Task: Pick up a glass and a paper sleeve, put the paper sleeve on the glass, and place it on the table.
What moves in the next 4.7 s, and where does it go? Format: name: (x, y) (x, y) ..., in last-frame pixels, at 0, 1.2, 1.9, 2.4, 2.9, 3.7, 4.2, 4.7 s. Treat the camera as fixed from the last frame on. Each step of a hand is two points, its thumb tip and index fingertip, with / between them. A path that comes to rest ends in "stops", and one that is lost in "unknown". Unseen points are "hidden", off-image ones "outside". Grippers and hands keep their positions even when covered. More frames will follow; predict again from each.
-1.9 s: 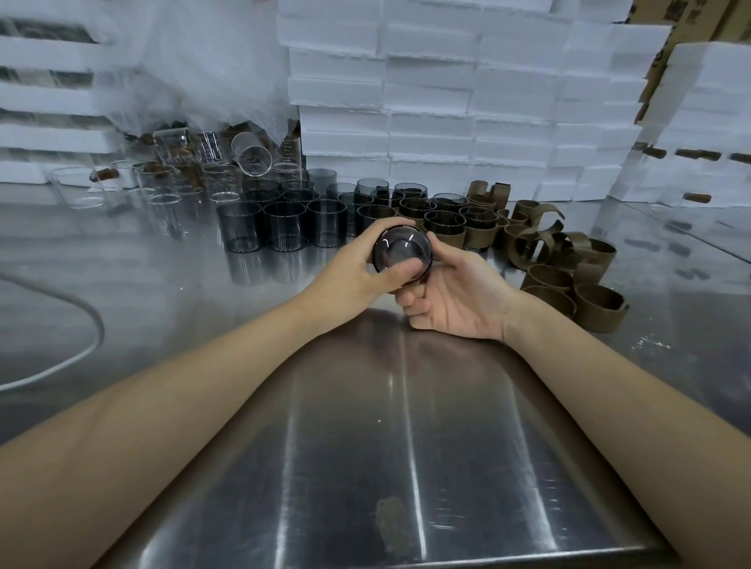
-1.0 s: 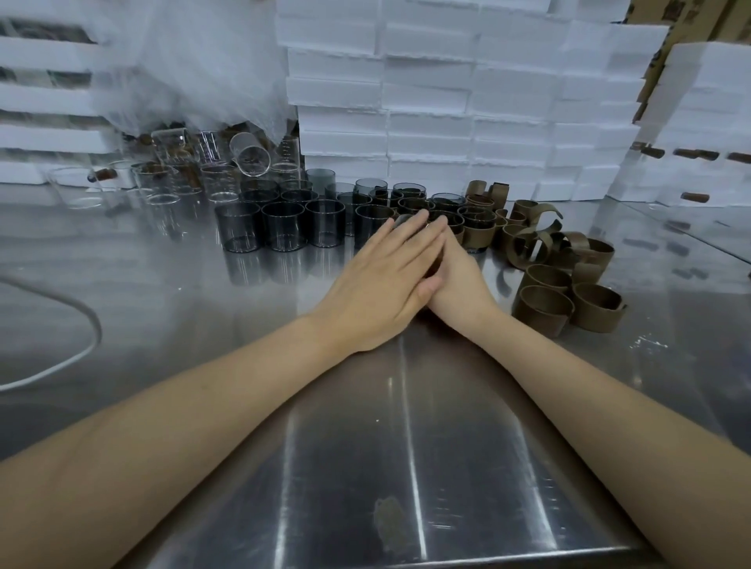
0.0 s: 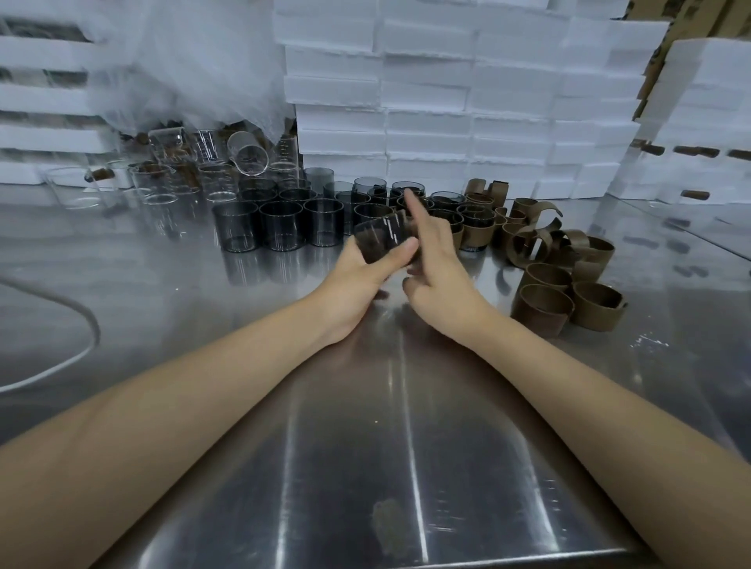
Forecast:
smoky grey glass: (384, 238) (410, 253) (382, 249) (377, 246) (378, 245) (385, 249) (409, 257) (400, 252)
brown paper sleeve: (546, 279) (546, 279) (546, 279) (496, 279) (450, 278) (439, 237) (410, 248) (404, 243)
left hand: (419, 246)/(412, 233) (440, 263)/(431, 240) (404, 238)/(402, 241) (358, 202)/(393, 236) (385, 221)/(377, 216) (379, 236)/(387, 225) (426, 253)/(424, 229) (400, 255)/(418, 231)
right hand: (408, 280)/(402, 192) (403, 287)/(410, 217) (429, 269)/(426, 272) (470, 273)/(462, 258) (457, 263)/(441, 247) (450, 219)/(437, 222) (428, 224)/(408, 217) (422, 229)/(410, 255)

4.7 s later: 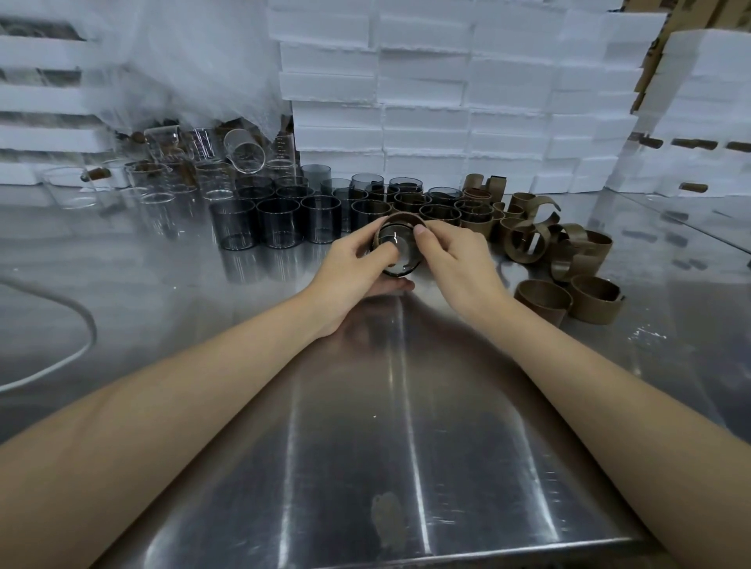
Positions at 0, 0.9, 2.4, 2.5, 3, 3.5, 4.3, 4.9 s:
smoky grey glass: (398, 248) (401, 246) (410, 233) (409, 238) (396, 242) (393, 247) (392, 257) (429, 252)
brown paper sleeve: (400, 238) (402, 237) (409, 232) (398, 234) (396, 246) (393, 251) (393, 258) (427, 260)
left hand: (397, 251)/(416, 227) (397, 249)/(410, 225) (402, 239)/(397, 220) (408, 259)/(386, 214) (382, 282)/(386, 218) (375, 288)/(384, 227) (394, 289)/(389, 240) (309, 257)/(302, 205)
right hand: (419, 225)/(408, 251) (419, 218)/(416, 226) (430, 220)/(409, 221) (429, 226)/(407, 216) (430, 264)/(408, 225) (420, 275)/(408, 214) (416, 285)/(402, 243) (416, 274)/(441, 259)

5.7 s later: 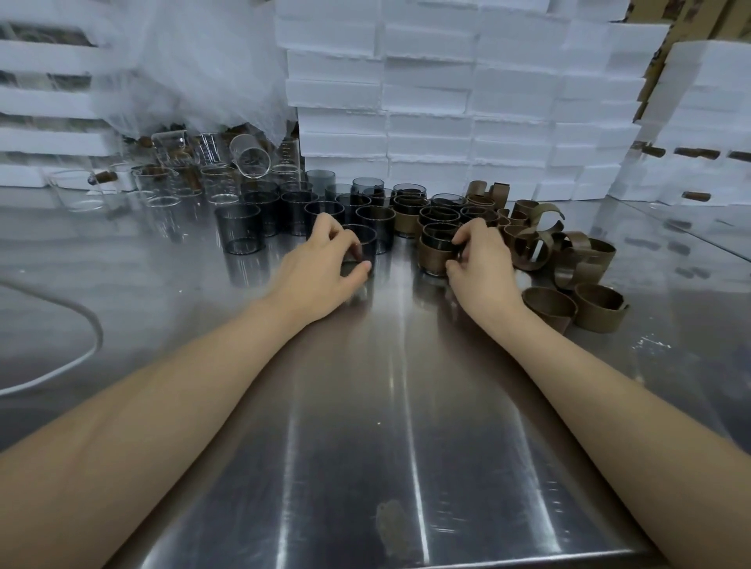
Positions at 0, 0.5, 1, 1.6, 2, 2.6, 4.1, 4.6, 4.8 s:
smoky grey glass: (357, 250) (394, 264) (409, 237) (412, 252) (413, 256) (399, 272) (415, 251) (420, 252) (416, 246)
left hand: (369, 261)/(354, 254) (400, 274)/(387, 254) (414, 267)/(384, 192) (411, 274)/(406, 221) (390, 259)/(401, 228) (398, 244)/(391, 243) (416, 271)/(406, 229) (402, 245)/(406, 224) (389, 232)/(401, 215)
right hand: (455, 262)/(456, 241) (430, 281)/(418, 234) (395, 270)/(411, 210) (397, 289)/(406, 230) (398, 296)/(408, 234) (393, 287)/(386, 238) (405, 295)/(405, 233) (407, 296)/(406, 236) (407, 262)/(398, 239)

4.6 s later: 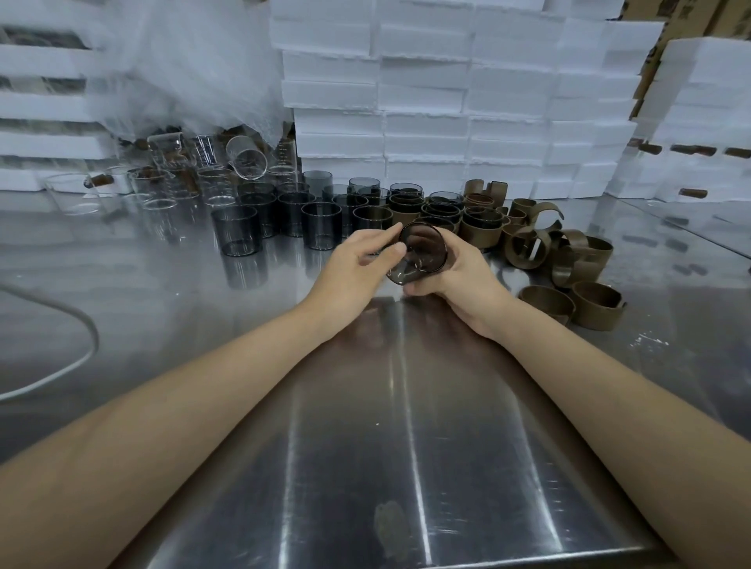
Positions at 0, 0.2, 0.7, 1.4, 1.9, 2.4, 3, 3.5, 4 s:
smoky grey glass: (417, 252) (413, 246) (408, 253) (410, 255) (393, 262) (392, 263) (388, 266) (395, 260) (397, 257)
left hand: (399, 245)/(403, 224) (386, 232)/(398, 215) (419, 268)/(411, 214) (417, 252)/(413, 221) (407, 238)/(410, 238) (427, 265)/(414, 245) (370, 217)/(406, 251) (388, 226)/(409, 240) (375, 215)/(408, 232)
right hand: (405, 296)/(404, 236) (404, 262)/(395, 239) (421, 234)/(376, 261) (418, 240)/(380, 269) (409, 243)/(374, 277) (409, 244)/(370, 274) (406, 249)/(374, 282) (411, 240)/(380, 278) (401, 256)/(376, 267)

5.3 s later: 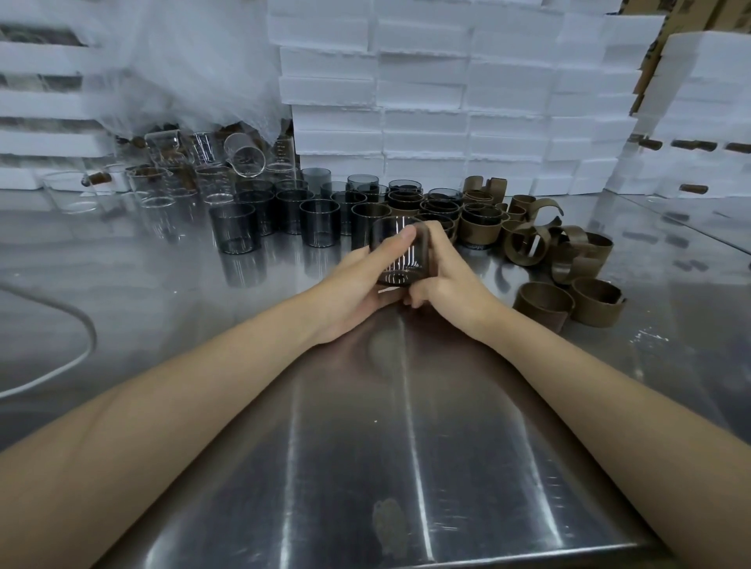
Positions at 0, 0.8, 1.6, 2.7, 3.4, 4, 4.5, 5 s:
smoky grey glass: (400, 251) (402, 255) (405, 254) (379, 255) (403, 236) (413, 249) (401, 245) (389, 255)
left hand: (412, 233)/(426, 252) (422, 246)/(421, 246) (400, 224)/(407, 239) (391, 219)/(397, 232) (416, 239)/(406, 245) (433, 264)/(404, 235) (419, 244)/(396, 194) (403, 231)/(400, 221)
right hand: (413, 302)/(400, 251) (406, 290)/(392, 240) (402, 291)/(392, 249) (374, 286)/(381, 216) (393, 256)/(407, 192) (407, 260)/(426, 197) (429, 275)/(416, 278) (505, 268)/(520, 265)

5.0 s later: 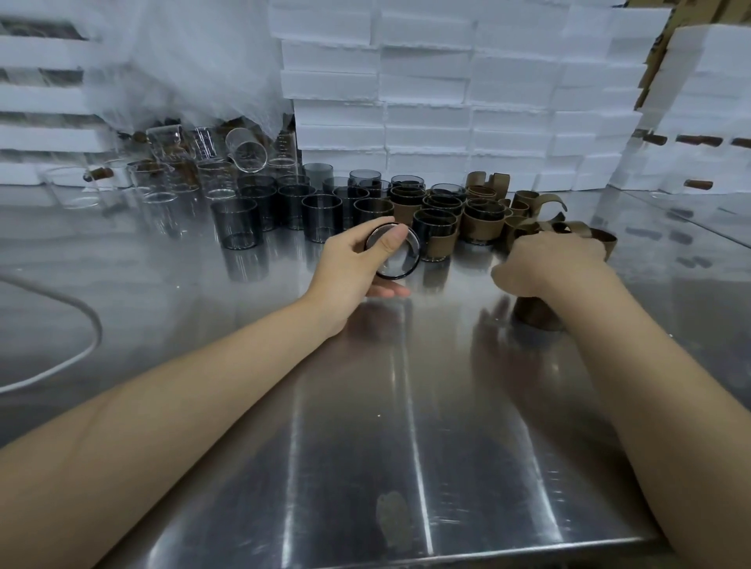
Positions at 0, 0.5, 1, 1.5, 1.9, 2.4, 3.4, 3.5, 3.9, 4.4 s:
smoky grey glass: (392, 250) (397, 250) (404, 252) (413, 250) (409, 252) (412, 253) (414, 239) (413, 238) (416, 232) (404, 230)
brown paper sleeve: (539, 304) (449, 280) (436, 223) (418, 238) (417, 241) (416, 245) (414, 243) (414, 241) (417, 238) (405, 229)
left hand: (406, 226)/(403, 216) (393, 235)/(405, 225) (411, 248)/(405, 221) (421, 244)/(423, 224) (408, 259)/(416, 225) (395, 263)/(406, 223) (395, 219)/(408, 236) (393, 214)/(405, 232) (388, 209)/(399, 229) (385, 210)/(401, 219)
right hand: (508, 263)/(523, 261) (466, 252)/(454, 249) (455, 205)/(467, 235) (437, 231)/(465, 260) (438, 240)/(471, 254) (434, 240)/(469, 256) (435, 212)/(402, 225) (436, 206)/(402, 221) (447, 197)/(407, 206) (429, 222)/(413, 209)

